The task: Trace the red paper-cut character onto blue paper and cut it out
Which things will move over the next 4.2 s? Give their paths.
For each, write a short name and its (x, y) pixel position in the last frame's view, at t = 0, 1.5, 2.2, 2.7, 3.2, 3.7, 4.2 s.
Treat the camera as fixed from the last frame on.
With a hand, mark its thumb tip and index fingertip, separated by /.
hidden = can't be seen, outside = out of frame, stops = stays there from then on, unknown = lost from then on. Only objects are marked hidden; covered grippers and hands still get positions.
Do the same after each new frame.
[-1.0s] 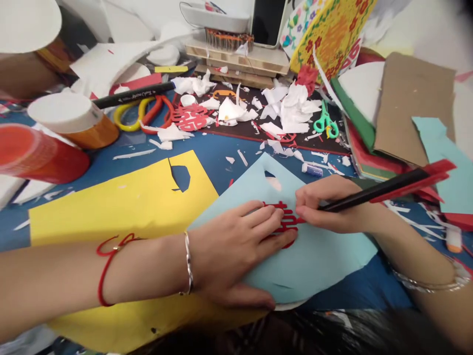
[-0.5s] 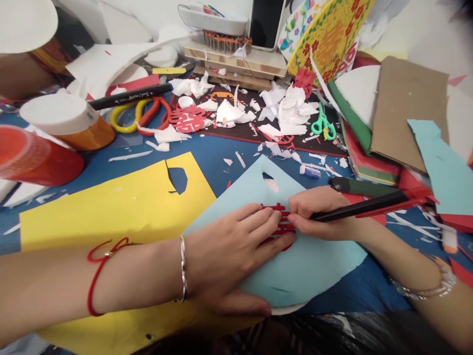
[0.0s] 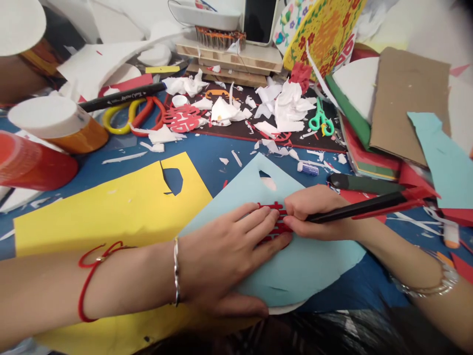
left hand: (273, 316)/(291, 234) (277, 316)/(290, 234) (276, 311)/(295, 241) (268, 310)/(290, 243) (271, 309)/(288, 241) (261, 292)/(286, 240) (268, 301)/(287, 241)
right hand: (284, 219)/(315, 226) (291, 221)/(324, 224) (286, 222)/(316, 231) (285, 223)/(315, 231) (284, 223)/(312, 230) (285, 223)/(314, 233) (288, 226)/(319, 232)

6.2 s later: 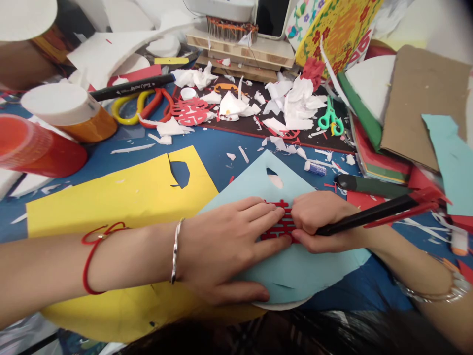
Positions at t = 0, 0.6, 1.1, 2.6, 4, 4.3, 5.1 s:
black pen with red cap: (366, 216) (380, 239) (388, 257) (343, 194) (358, 225) stops
left hand: (273, 295)/(291, 238) (264, 285)/(287, 243) (262, 277)/(290, 244) (240, 266)/(274, 250) (244, 266)/(275, 250) (244, 265)/(280, 246) (244, 266)/(275, 247)
right hand: (292, 234)/(324, 242) (292, 242)/(327, 251) (291, 254)/(315, 257) (287, 216)/(314, 224) (283, 229)/(313, 240) (289, 224)/(316, 237) (282, 226)/(312, 237)

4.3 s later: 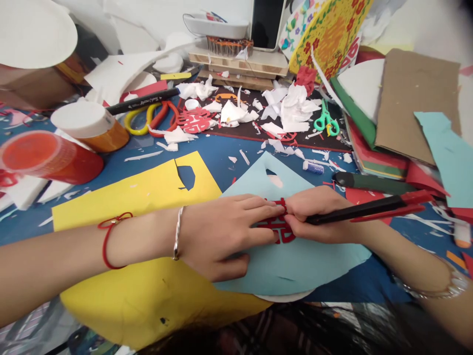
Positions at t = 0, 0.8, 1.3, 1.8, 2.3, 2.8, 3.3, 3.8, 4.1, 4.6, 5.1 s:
right hand: (289, 220)/(315, 230) (283, 222)/(312, 230) (283, 221)/(312, 230) (283, 225)/(311, 234) (284, 234)/(312, 239) (280, 223)/(302, 235) (277, 225)/(301, 235) (285, 221)/(306, 232) (282, 225)/(311, 234) (282, 234)/(307, 239) (285, 227)/(317, 234)

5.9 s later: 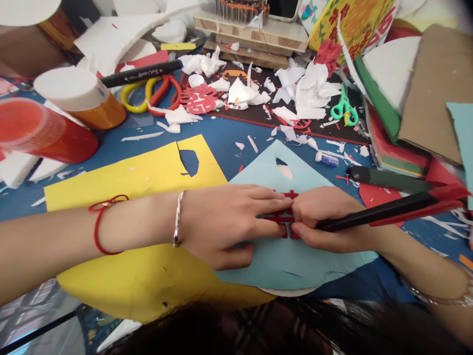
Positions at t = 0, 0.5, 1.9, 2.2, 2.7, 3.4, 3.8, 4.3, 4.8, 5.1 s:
black pen with red cap: (375, 213) (380, 218) (388, 248) (391, 221) (374, 193) (390, 204) (368, 199) (365, 216) (361, 223) (361, 218)
left hand: (253, 251)/(284, 238) (259, 237)/(286, 238) (257, 225)/(284, 240) (259, 228)/(285, 236) (261, 261)/(282, 242) (259, 252)/(284, 238) (255, 260)/(291, 233) (251, 258)/(290, 231) (254, 262)/(285, 231) (252, 262)/(286, 232)
right hand: (293, 228)/(325, 235) (295, 225)/(328, 238) (293, 233)/(330, 253) (300, 222)/(329, 240) (295, 201)/(313, 217) (299, 214)/(322, 230) (290, 209)/(313, 224) (280, 214)/(308, 231) (273, 218)/(302, 234) (276, 216)/(305, 233)

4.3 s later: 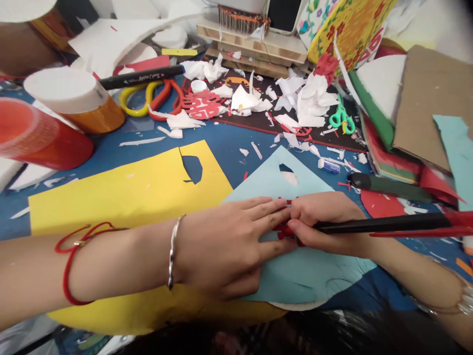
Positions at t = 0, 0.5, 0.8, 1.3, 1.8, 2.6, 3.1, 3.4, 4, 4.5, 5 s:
black pen with red cap: (378, 225) (375, 232) (375, 227) (373, 227) (374, 228) (377, 224) (380, 224) (382, 237) (380, 238) (382, 230) (378, 219)
left hand: (261, 270)/(299, 239) (264, 275)/(294, 239) (262, 274)/(295, 241) (261, 273)/(294, 242) (261, 272)/(295, 247) (260, 275)/(301, 257) stops
right hand: (289, 222)/(319, 240) (282, 226)/(313, 243) (285, 225)/(316, 242) (284, 225)/(316, 242) (284, 230)/(319, 244) (290, 234)/(321, 246) (293, 232)/(327, 246) (289, 232)/(318, 249) (286, 233)/(316, 248) (290, 234)/(323, 248) (297, 232)/(331, 246)

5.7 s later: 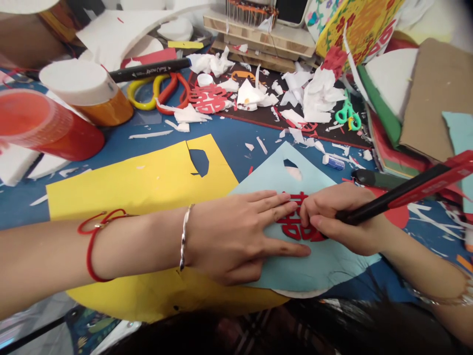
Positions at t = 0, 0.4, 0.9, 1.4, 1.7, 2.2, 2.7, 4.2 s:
black pen with red cap: (386, 201) (382, 210) (374, 213) (378, 211) (378, 211) (379, 207) (380, 213) (378, 215)
left hand: (264, 265)/(312, 252) (263, 264)/(304, 231) stops
right hand: (308, 220)/(342, 236) (296, 212)/(328, 230) (289, 217)/(314, 234) (295, 211)/(321, 229) (295, 211)/(322, 228) (296, 211)/(323, 229) (295, 212)/(324, 230) (290, 209)/(317, 229)

